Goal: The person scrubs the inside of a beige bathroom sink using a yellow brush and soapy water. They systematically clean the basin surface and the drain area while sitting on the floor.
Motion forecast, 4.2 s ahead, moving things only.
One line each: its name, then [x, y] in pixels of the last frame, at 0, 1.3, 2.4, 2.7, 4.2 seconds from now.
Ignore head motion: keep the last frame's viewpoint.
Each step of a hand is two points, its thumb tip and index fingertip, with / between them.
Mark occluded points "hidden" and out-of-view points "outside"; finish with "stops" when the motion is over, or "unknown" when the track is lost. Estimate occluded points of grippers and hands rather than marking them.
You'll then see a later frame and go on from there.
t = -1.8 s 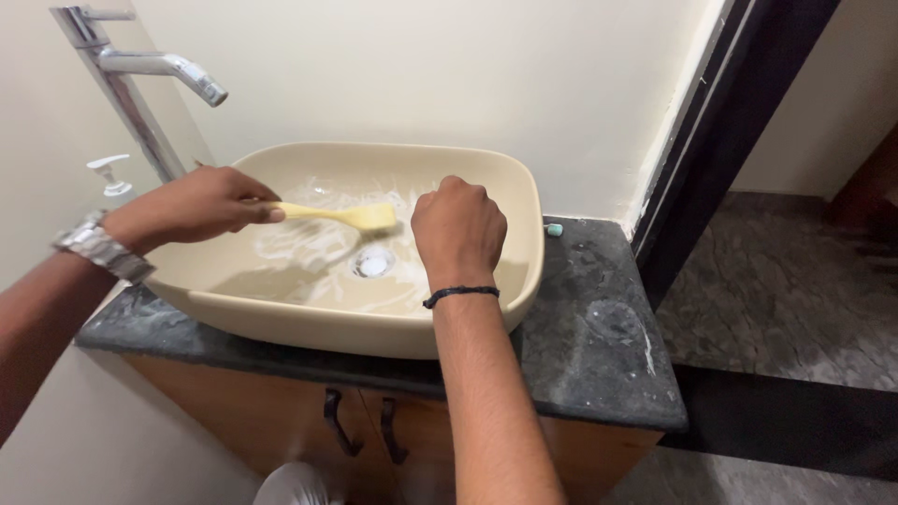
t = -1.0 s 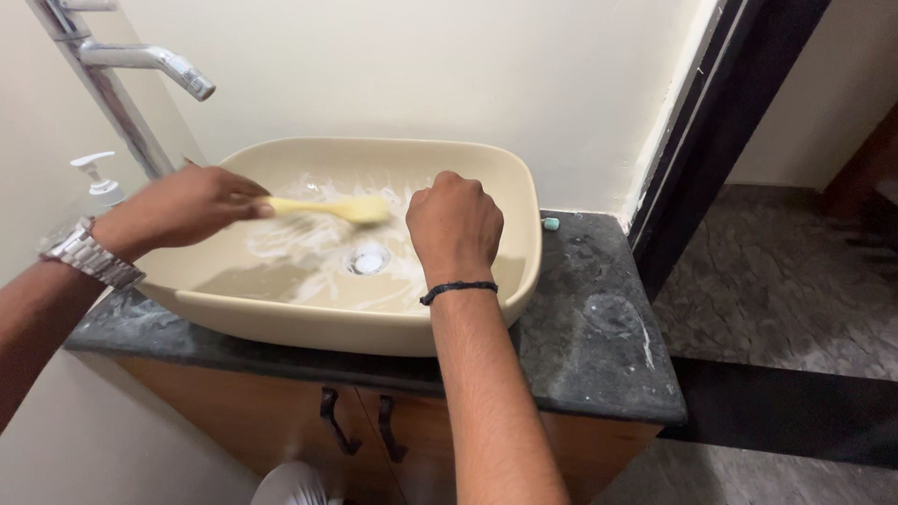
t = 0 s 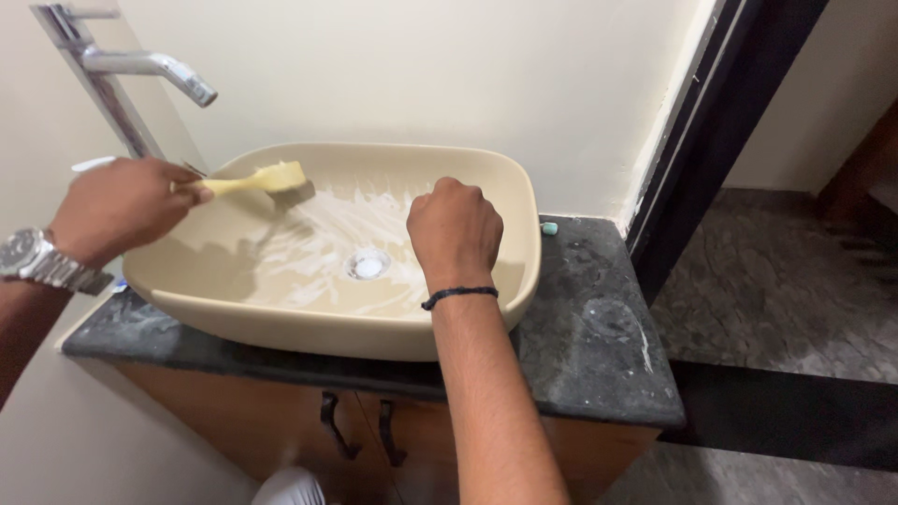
yellow scrub brush: [239, 184] [269, 196] [241, 212] [251, 219] [232, 194]
left hand: [205, 196]/[193, 188] [239, 210]/[222, 199] [201, 219]/[189, 210] [210, 221]/[201, 216] [203, 206]/[201, 194]

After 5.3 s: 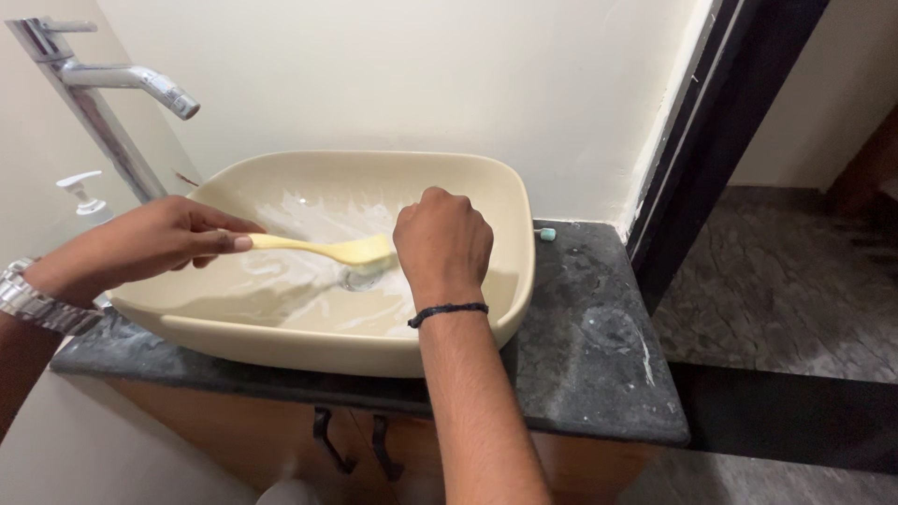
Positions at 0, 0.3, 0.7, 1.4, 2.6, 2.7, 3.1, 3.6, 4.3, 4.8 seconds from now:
yellow scrub brush: [306, 245] [276, 235] [268, 222] [331, 263] [359, 255] [363, 258] [376, 241] [369, 226] [383, 235] [377, 226]
left hand: [254, 245]/[253, 241] [238, 244]/[232, 234] [237, 237]/[228, 225] [297, 271]/[291, 259] [331, 270]/[322, 254] [333, 269]/[324, 256] [347, 252]/[344, 238] [350, 238]/[344, 221] [361, 249]/[356, 230] [348, 242]/[349, 223]

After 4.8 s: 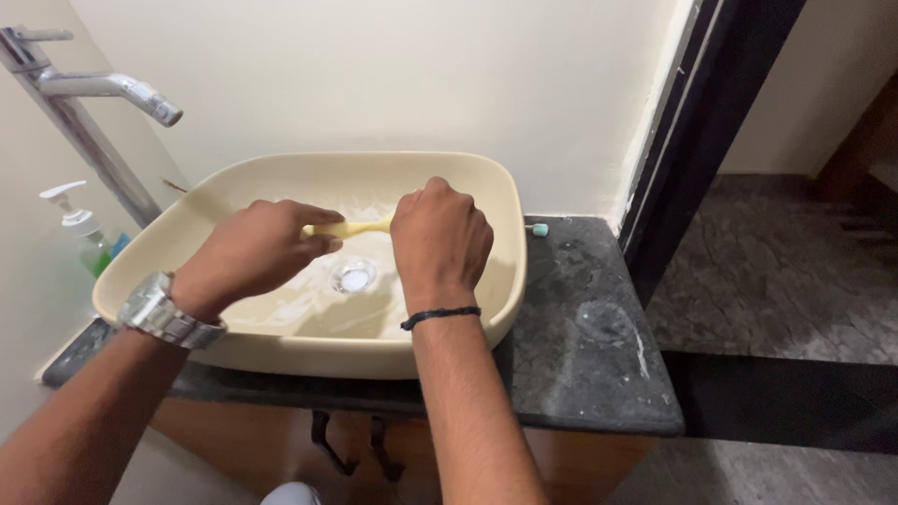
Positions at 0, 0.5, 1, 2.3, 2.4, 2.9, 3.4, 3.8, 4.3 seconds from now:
yellow scrub brush: [368, 226] [319, 234] [337, 226] [371, 237] [374, 237] [368, 217] [372, 214] [378, 233] [370, 219]
left hand: [339, 243]/[338, 223] [292, 252]/[289, 234] [309, 249]/[308, 230] [346, 249]/[348, 233] [348, 248]/[347, 234] [348, 239]/[339, 217] [346, 237]/[342, 217] [357, 251]/[353, 231] [344, 239]/[340, 219]

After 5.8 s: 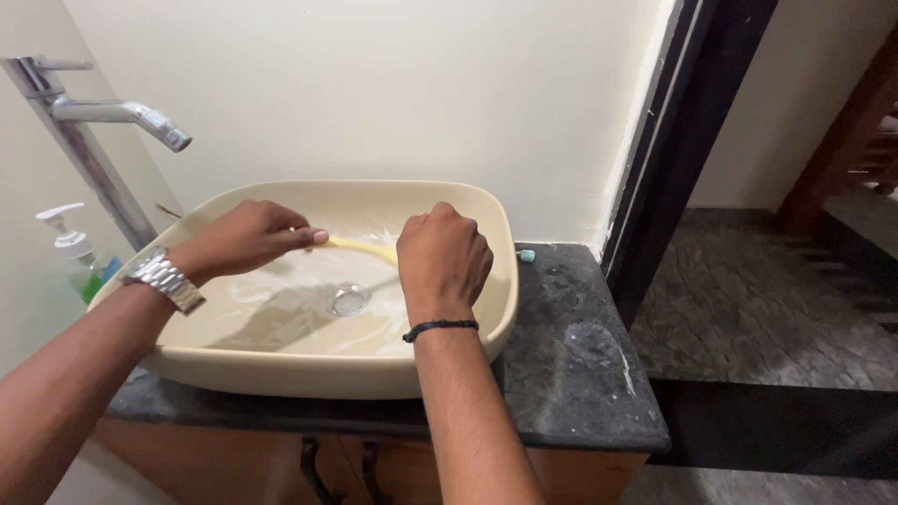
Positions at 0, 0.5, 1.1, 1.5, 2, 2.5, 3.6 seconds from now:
yellow scrub brush: [358, 245] [350, 258] [354, 235] [369, 242] [362, 232] [357, 216] [336, 220]
left hand: [321, 238]/[301, 250] [323, 238]/[297, 259] [322, 246]/[305, 223] [331, 256]/[343, 228] [326, 253]/[333, 219] [311, 237]/[318, 207] [297, 225]/[296, 205]

